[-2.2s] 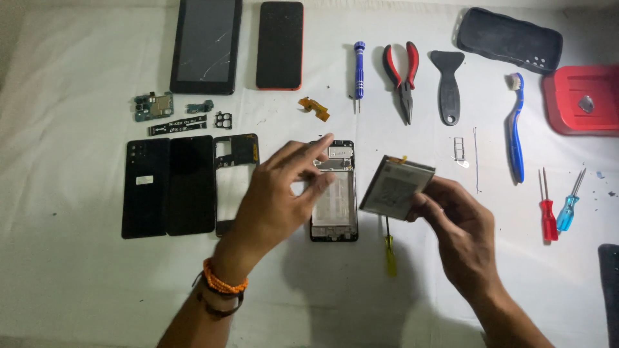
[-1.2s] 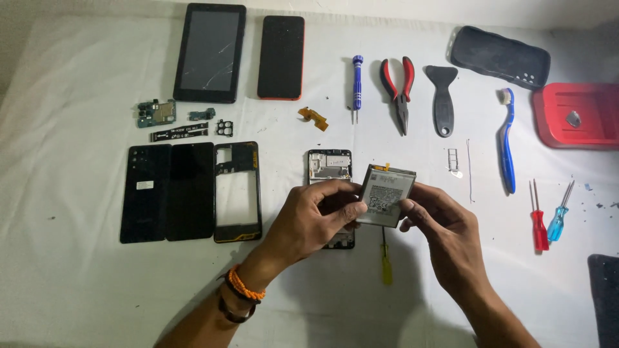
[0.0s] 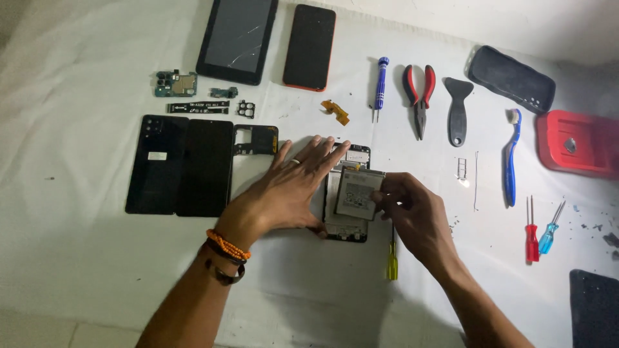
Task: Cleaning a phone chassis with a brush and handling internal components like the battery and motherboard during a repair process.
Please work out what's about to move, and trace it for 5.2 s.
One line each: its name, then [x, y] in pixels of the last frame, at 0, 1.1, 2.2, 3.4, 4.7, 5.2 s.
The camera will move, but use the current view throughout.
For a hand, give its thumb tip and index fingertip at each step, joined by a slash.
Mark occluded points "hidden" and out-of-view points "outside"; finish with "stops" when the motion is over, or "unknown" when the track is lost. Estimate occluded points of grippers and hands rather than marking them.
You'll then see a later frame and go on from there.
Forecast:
silver phone battery: [359, 194] [349, 200] [309, 154] stops
blue-green phone motherboard: [176, 84] [176, 84] [176, 84] [176, 84] [321, 129] [404, 186]
left hand: [326, 245]/[346, 145] [332, 243]/[332, 169] [298, 146]/[296, 146] [236, 116]/[233, 98] [319, 162]/[312, 81] [398, 209]/[396, 150]
right hand: [370, 195]/[376, 184] [362, 205]/[370, 192] [402, 184]/[394, 174] [408, 186]/[395, 188] [415, 186]/[405, 173] [416, 196]/[410, 188]

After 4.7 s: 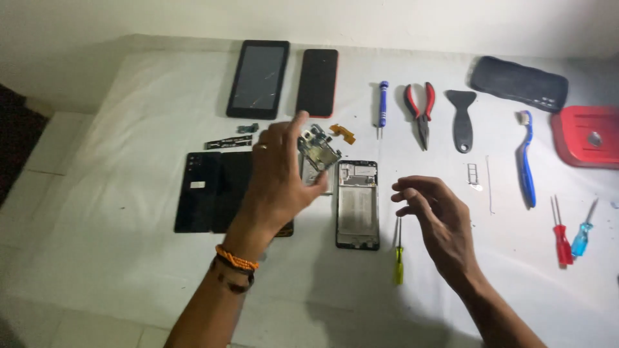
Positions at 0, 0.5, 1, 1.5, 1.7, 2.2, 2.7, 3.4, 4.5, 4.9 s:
blue-green phone motherboard: [318, 149] [400, 191] [399, 200] [373, 173] [359, 161] [359, 158] [378, 170] [380, 173] [386, 173] [386, 175]
yellow screwdriver: [399, 255] [399, 255] [399, 255] [399, 255] [399, 248] [406, 168] stops
blue toothbrush: [525, 159] [525, 159] [525, 159] [525, 159] [525, 159] [525, 159] [527, 154] [443, 186] [419, 197] [438, 191]
left hand: [322, 177]/[304, 111] [389, 211]/[384, 160] [376, 196]/[379, 199] [350, 173]/[355, 179] [333, 165]/[334, 170] [333, 163]/[339, 168] [355, 174]/[364, 179] [359, 180]/[366, 182] [363, 183]/[371, 183] [363, 186]/[373, 187]
right hand: [408, 190]/[400, 180] [414, 201]/[410, 194] [413, 203]/[402, 204] [401, 238]/[420, 250] [398, 257]/[413, 264] [399, 174]/[411, 179] [536, 162]/[548, 153] [453, 204]/[450, 188] [429, 205]/[422, 201] [450, 198]/[445, 198]

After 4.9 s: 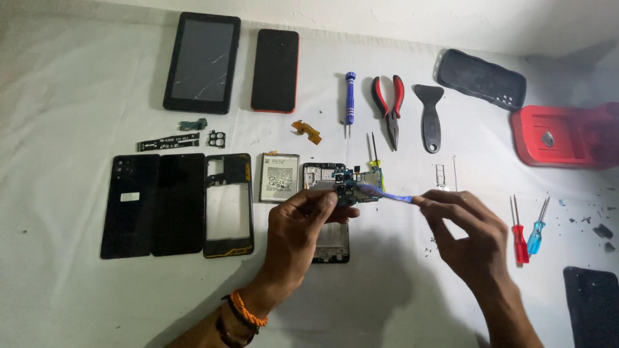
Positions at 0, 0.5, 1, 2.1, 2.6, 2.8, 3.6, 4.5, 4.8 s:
blue-green phone motherboard: [359, 186] [363, 192] [384, 215] [379, 253] [376, 270] [375, 249] [375, 251] [385, 266] [384, 271]
blue toothbrush: [411, 200] [416, 206] [433, 187] [420, 193] [421, 195] [460, 170] [490, 164] stops
left hand: [333, 197]/[343, 196] [338, 202]/[346, 202] [358, 224]/[364, 216] [368, 249]/[389, 224] [374, 300]/[400, 239] [373, 275]/[386, 219] [372, 288]/[382, 212] [377, 302]/[384, 219] [390, 317]/[389, 224]
right hand: [423, 207]/[418, 207] [427, 211]/[421, 214] [403, 222]/[401, 225] [400, 246]/[406, 252] [395, 250]/[391, 258] [467, 189]/[429, 192] [414, 264]/[427, 246] [385, 309]/[395, 293] [378, 315]/[393, 298]

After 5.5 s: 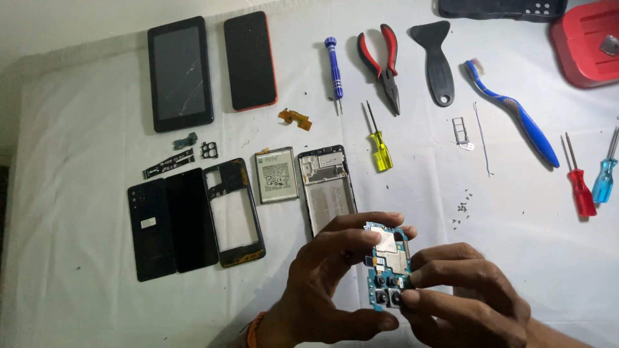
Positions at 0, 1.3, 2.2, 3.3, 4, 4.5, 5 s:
blue-green phone motherboard: [388, 266] [375, 305] [367, 306] [367, 308] [367, 310] [375, 308] [374, 307]
left hand: [392, 329]/[374, 238] [387, 344]/[373, 287] [381, 332]/[368, 279] [381, 331]/[372, 279] [378, 335]/[374, 278] [395, 324]/[373, 279] [382, 322]/[369, 282]
right hand: [397, 305]/[409, 295] [407, 341]/[409, 320] [383, 317]/[387, 312] [383, 324]/[385, 316] [391, 324]/[388, 321] [390, 316]/[405, 315] [393, 312]/[400, 309]

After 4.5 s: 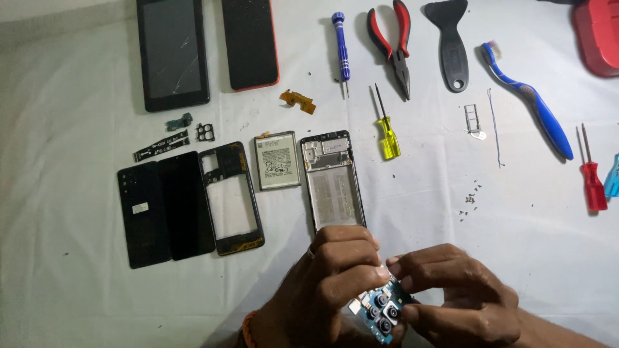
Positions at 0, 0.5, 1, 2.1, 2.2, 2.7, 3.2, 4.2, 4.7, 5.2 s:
left hand: [405, 325]/[383, 277] [393, 324]/[380, 281] [393, 326]/[379, 282] [388, 333]/[378, 281] [390, 332]/[380, 281] [398, 331]/[369, 274] [407, 318]/[372, 271] [407, 339]/[373, 281] [402, 344]/[374, 276] [402, 342]/[376, 277]
right hand: [396, 313]/[412, 313] [400, 309]/[407, 307] [402, 314]/[407, 309] [402, 310]/[404, 308] [401, 309]/[406, 308] [386, 305]/[396, 297] [388, 303]/[394, 299] [389, 295]/[391, 295] [394, 306]/[406, 302] [398, 310]/[403, 305]

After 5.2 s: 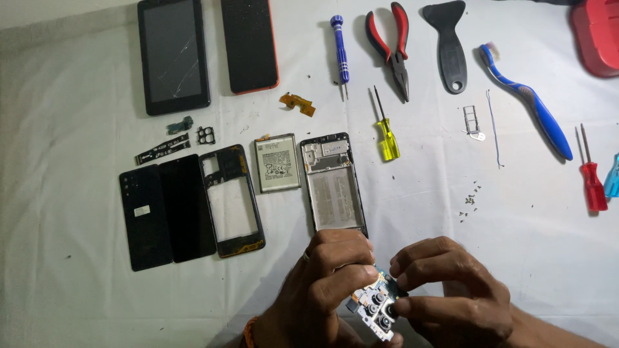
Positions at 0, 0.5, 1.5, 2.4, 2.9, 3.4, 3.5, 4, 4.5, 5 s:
blue-green phone motherboard: [377, 304] [393, 274] [381, 250] [368, 225] [370, 214] [367, 215] [366, 215] [363, 214] [358, 217] [361, 219]
left hand: [398, 341]/[372, 276] [389, 295]/[372, 264] [360, 252]/[366, 258] [364, 235]/[356, 215] [353, 222]/[359, 194] [349, 219]/[356, 194] [348, 219]/[354, 194] [367, 234]/[362, 203] [362, 227]/[366, 190] [373, 231]/[366, 182]
right hand: [395, 310]/[401, 305] [419, 277]/[432, 274] [422, 253]/[427, 249] [401, 226]/[398, 231] [405, 219]/[399, 227] [402, 219]/[402, 221] [399, 225]/[404, 220] [397, 228]/[399, 230] [394, 226]/[395, 224] [393, 228]/[395, 218]

